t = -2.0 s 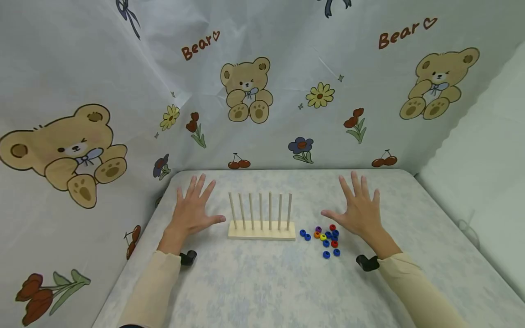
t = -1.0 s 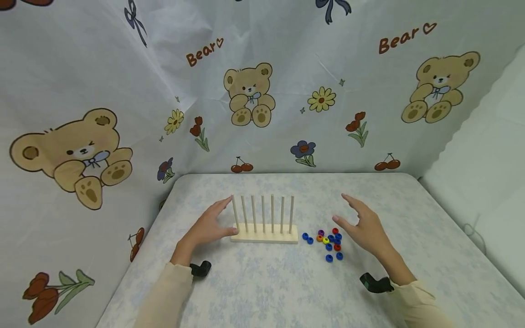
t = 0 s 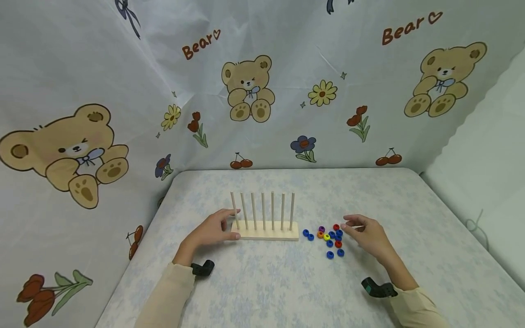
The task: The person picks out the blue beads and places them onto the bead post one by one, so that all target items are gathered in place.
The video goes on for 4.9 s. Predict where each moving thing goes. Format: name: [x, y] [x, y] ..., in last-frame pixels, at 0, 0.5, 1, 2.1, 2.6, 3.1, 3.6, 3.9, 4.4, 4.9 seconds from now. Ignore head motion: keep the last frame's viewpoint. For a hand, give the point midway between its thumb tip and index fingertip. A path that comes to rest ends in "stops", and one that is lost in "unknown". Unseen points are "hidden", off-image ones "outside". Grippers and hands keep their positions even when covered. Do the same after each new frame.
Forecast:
blue bead: [340, 233] [340, 233] [340, 233] [337, 232] [338, 232] [330, 217] [319, 200] [310, 194] [305, 188] [297, 187]
right hand: [347, 222] [347, 227] [344, 233] [343, 234] [342, 233] [335, 220] [323, 203] [314, 197] [309, 190] [302, 190]

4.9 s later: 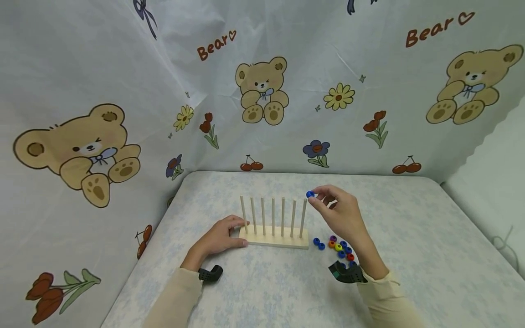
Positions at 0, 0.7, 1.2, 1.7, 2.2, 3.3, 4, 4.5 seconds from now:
blue bead: [310, 194] [306, 198] [306, 199] [305, 200] [306, 202] [300, 235] stops
right hand: [314, 197] [309, 201] [310, 203] [310, 203] [310, 204] [312, 202] [320, 201] [333, 208]

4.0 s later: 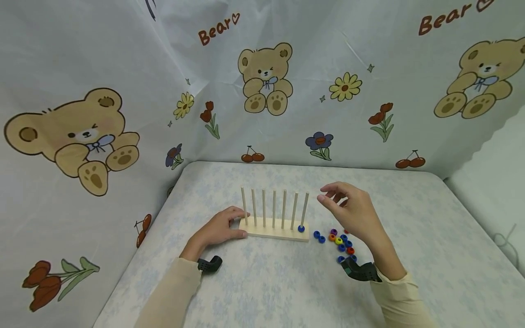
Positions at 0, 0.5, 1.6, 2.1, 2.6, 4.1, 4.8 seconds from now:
right hand: [324, 196] [337, 203] [358, 223] [359, 228] [358, 243] [356, 265] [356, 265]

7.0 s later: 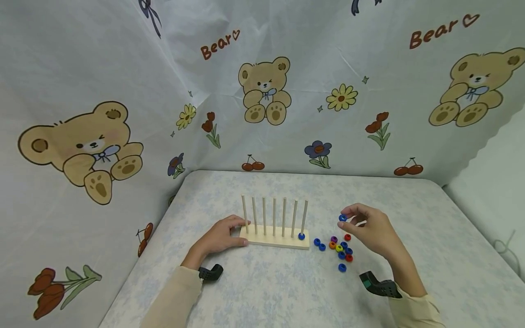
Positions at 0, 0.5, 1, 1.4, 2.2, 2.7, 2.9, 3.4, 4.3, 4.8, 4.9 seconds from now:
blue bead: [343, 218] [338, 207] [329, 194] [324, 191] [315, 193] [312, 193] [310, 194] [307, 195] [307, 199] stops
right hand: [344, 222] [340, 209] [331, 197] [327, 193] [317, 194] [312, 195] [310, 195] [308, 198] [309, 203] stops

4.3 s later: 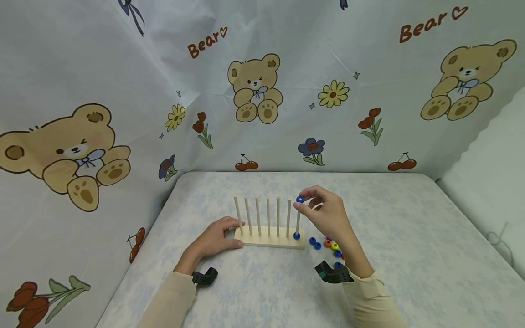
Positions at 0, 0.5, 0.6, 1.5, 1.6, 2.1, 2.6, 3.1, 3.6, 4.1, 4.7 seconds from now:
blue bead: [300, 199] [300, 200] [300, 200] [295, 232] stops
right hand: [301, 202] [301, 203] [301, 202] [301, 202] [302, 202] [307, 199] [315, 195] [318, 194] [323, 194] [342, 206] [345, 226]

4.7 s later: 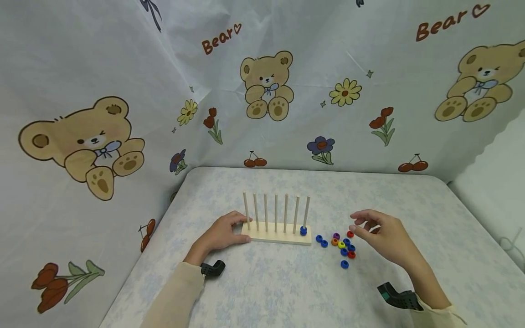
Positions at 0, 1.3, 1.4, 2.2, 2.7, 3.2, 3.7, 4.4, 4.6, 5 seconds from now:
right hand: [354, 225] [349, 258] [348, 259] [346, 264] stops

